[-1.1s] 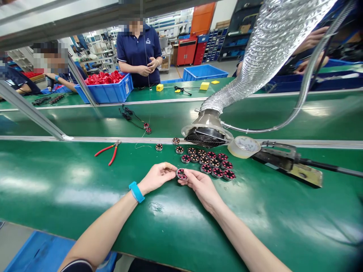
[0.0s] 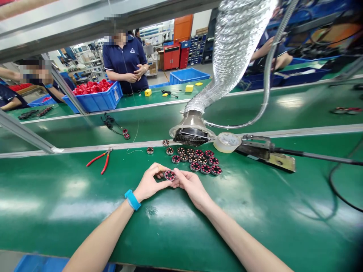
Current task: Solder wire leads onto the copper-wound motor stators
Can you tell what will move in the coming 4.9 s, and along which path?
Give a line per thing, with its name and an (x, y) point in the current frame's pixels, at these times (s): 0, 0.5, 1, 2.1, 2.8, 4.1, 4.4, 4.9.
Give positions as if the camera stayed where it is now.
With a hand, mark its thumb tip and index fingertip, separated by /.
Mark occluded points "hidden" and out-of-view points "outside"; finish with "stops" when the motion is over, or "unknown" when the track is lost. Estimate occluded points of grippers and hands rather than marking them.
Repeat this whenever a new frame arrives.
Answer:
copper-wound motor stator: (170, 175) (173, 173) (185, 164) stops
copper-wound motor stator: (166, 143) (166, 143) (166, 143) (159, 132) (167, 176) (168, 178) stops
left hand: (173, 182)/(171, 173) (174, 179)/(171, 170) (185, 169)/(181, 166) (165, 135)/(160, 136) (167, 180)/(167, 166) (166, 173)/(162, 179) (166, 173)/(163, 174) (169, 177)/(165, 181)
right hand: (174, 169)/(170, 176) (169, 194)/(173, 204) (164, 203)/(170, 211) (166, 180)/(170, 190) (169, 175)/(166, 173) (168, 174)/(166, 175) (171, 171)/(168, 173) (170, 172)/(167, 173)

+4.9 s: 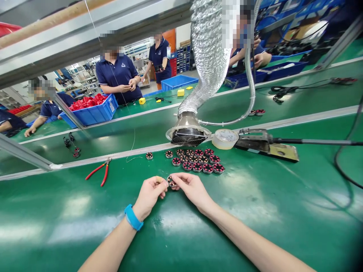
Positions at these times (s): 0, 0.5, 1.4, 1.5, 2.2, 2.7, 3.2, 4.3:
copper-wound motor stator: (171, 181) (171, 180) (168, 173) (170, 170) (173, 164) (175, 166) stops
left hand: (170, 182)/(167, 187) (170, 189)/(169, 175) (171, 177)/(173, 170) (170, 174)/(174, 167) (175, 168)/(170, 161) (171, 172)/(167, 166) (166, 176)/(165, 177) (166, 176)/(166, 178)
right hand: (171, 176)/(168, 178) (172, 175)/(169, 179) (174, 178)/(170, 182) (173, 180)/(166, 180) (174, 179)/(167, 178) (179, 171)/(176, 172) (181, 169)/(177, 168) (182, 167)/(181, 167)

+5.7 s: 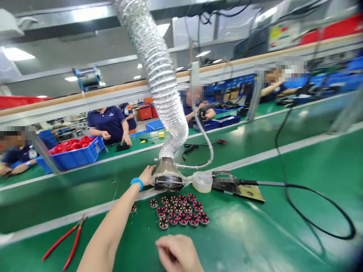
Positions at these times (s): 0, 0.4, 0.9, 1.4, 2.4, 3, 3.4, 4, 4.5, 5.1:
red-handled cutting pliers: (73, 236) (73, 236) (73, 236) (73, 236) (144, 264) (145, 264) (145, 266) (142, 269) (143, 263) (144, 262)
right hand: (165, 241)/(158, 246) (162, 239)/(155, 243) (165, 232)/(160, 236) (161, 239)/(162, 240) (161, 245)/(161, 249) (163, 248)/(161, 250) (164, 250)/(162, 253) (164, 247)/(159, 245) (166, 248)/(161, 252) (164, 248)/(160, 252)

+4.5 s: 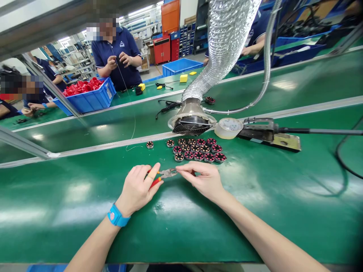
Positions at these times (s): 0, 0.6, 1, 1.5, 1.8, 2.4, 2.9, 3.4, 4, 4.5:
red-handled cutting pliers: (161, 176) (160, 176) (161, 178) (161, 179) (162, 179) (161, 181) (150, 171) (156, 175) (156, 175) (88, 160)
left hand: (160, 181)/(160, 165) (159, 181)/(160, 166) (161, 184)/(161, 168) (163, 186)/(163, 170) (163, 186)/(164, 171) (162, 186)/(163, 171) (150, 175)/(152, 162) (155, 178)/(157, 163) (156, 179)/(157, 164) (95, 159)/(86, 158)
right hand: (180, 170)/(176, 171) (179, 169)/(174, 172) (178, 170)/(174, 172) (178, 170)/(175, 173) (178, 170)/(175, 173) (179, 170)/(177, 172) (189, 153)/(186, 157) (184, 158)/(181, 159) (177, 168)/(175, 168) (218, 147)/(197, 151)

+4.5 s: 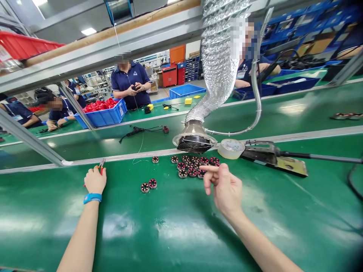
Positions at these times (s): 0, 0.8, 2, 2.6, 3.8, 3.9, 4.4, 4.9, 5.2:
copper-wound motor stator: (153, 184) (153, 184) (176, 183) (177, 180) (182, 177) (181, 177) (181, 179) (178, 180) (178, 180)
left hand: (105, 168)/(97, 167) (158, 188)/(156, 181) (173, 177)/(171, 181) (175, 179)/(172, 184) (178, 182)/(172, 179) (180, 182)/(174, 181) (171, 177)/(170, 181) (176, 181)/(172, 186) (171, 181)/(171, 185)
right hand: (218, 165)/(199, 167) (178, 186)/(173, 187) (175, 183)/(173, 179) (177, 180)/(175, 177) (180, 175)/(179, 176) (180, 175)/(179, 175) (179, 176)/(178, 177) (178, 179)/(177, 179) (178, 179)/(176, 178)

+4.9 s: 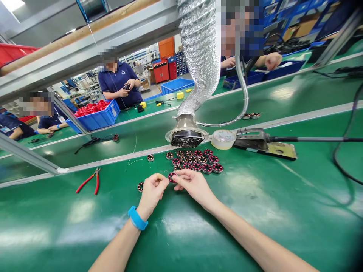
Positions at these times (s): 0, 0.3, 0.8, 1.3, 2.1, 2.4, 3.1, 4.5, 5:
copper-wound motor stator: (172, 178) (172, 178) (169, 184) (173, 179) (167, 163) (169, 161) (171, 162) hidden hidden
left hand: (170, 178)/(167, 183) (165, 180)/(165, 183) (166, 175)/(163, 180) (172, 189)/(165, 164) (168, 167)/(164, 153) (169, 165)/(164, 151) (149, 192)/(144, 186) (193, 117)/(192, 113) unknown
right hand: (171, 177)/(172, 176) (171, 177)/(171, 176) (169, 182)/(169, 181) (172, 176)/(172, 178) (177, 170)/(176, 176) (171, 178)/(170, 185) (167, 186)/(167, 191) unknown

